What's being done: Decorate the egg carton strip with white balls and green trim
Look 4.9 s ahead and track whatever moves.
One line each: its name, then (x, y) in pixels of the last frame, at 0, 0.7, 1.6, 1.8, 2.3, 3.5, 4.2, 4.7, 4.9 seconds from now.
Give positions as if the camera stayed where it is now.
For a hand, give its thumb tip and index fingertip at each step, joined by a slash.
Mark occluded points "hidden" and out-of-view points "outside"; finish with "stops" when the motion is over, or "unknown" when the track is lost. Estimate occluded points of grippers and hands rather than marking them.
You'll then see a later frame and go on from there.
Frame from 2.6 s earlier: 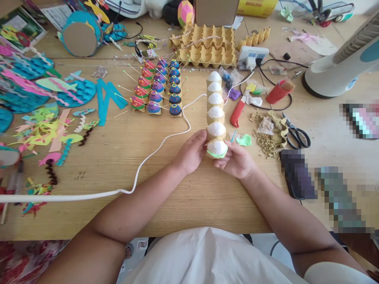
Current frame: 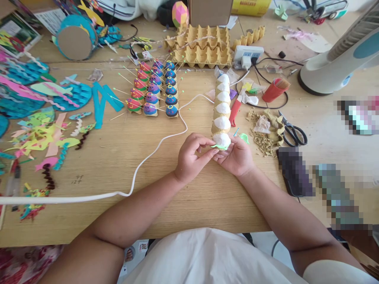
left hand: (218, 149)/(214, 145) (217, 151)/(214, 145) (220, 154)/(217, 149) (218, 152)/(214, 146) (219, 153)/(218, 153) (213, 150)/(212, 148) (213, 145)/(205, 142) (207, 142)/(203, 140) (207, 143)/(202, 141)

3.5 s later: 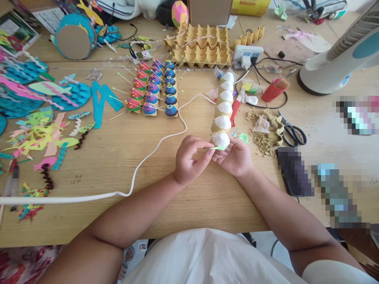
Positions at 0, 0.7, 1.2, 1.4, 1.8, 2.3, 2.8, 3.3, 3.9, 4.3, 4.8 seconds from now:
egg carton strip with white balls: (224, 111) (223, 111) (221, 111) (220, 111) (219, 111) (219, 112) (218, 112) (221, 115) (216, 116) (208, 112) (207, 112)
green clay trim: (218, 148) (216, 147) (215, 149) (215, 149) (214, 150) (212, 150) (213, 151) (218, 144) (212, 142) (207, 137) (206, 136)
thin blue sculpting tool: (235, 133) (235, 133) (235, 133) (235, 133) (235, 133) (235, 133) (235, 133) (235, 133) (235, 133) (237, 141) (229, 139)
left hand: (213, 150)/(212, 148) (212, 145)/(204, 142) (206, 142)/(203, 140) (206, 143)/(202, 140) (206, 141)/(200, 140) (205, 140)/(200, 139) (208, 137)/(200, 135) (214, 144)/(215, 142) (214, 146)/(210, 140) (209, 141)/(204, 135) (209, 140)/(204, 135)
right hand: (224, 135)/(226, 142) (224, 136)/(227, 142) (222, 137)/(224, 142) (222, 138)/(224, 143) (221, 138)/(224, 143) (221, 139)/(222, 144) (220, 138)/(222, 142) (223, 133)/(228, 142) (220, 134)/(224, 142) (236, 123)/(236, 136) (221, 133)/(225, 138)

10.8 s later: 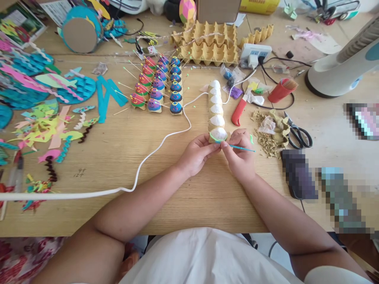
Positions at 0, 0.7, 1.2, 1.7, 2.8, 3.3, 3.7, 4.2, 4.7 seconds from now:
thin blue sculpting tool: (236, 147) (238, 146) (238, 146) (239, 144) (235, 140) (239, 138) (239, 139) (236, 140) (235, 139)
right hand: (222, 141)/(229, 148) (223, 141)/(230, 149) (225, 140)/(231, 148) (229, 139)/(235, 145) (226, 138)/(230, 141) (230, 135)/(234, 140) (228, 135)/(233, 142) stops

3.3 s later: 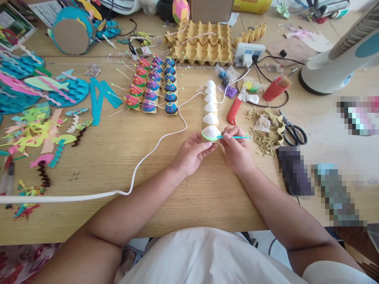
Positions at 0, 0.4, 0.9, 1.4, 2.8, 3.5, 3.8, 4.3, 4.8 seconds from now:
right hand: (224, 134)/(229, 139) (223, 134)/(228, 141) (221, 137)/(226, 141) (222, 136)/(227, 140) (224, 134)/(228, 139) (223, 136)/(226, 141) (220, 139)/(225, 141) stops

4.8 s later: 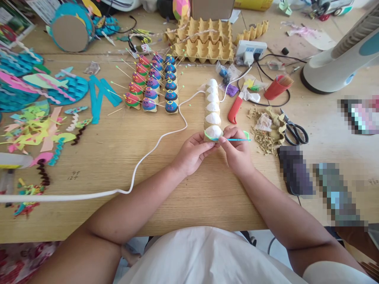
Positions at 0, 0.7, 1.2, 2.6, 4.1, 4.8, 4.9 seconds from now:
green clay trim: (212, 138) (211, 139) (213, 140) (213, 141) (216, 143) stops
left hand: (217, 141)/(214, 136) (218, 141)/(213, 136) (217, 142)/(215, 137) (218, 144)/(218, 139) (219, 148)/(219, 144) stops

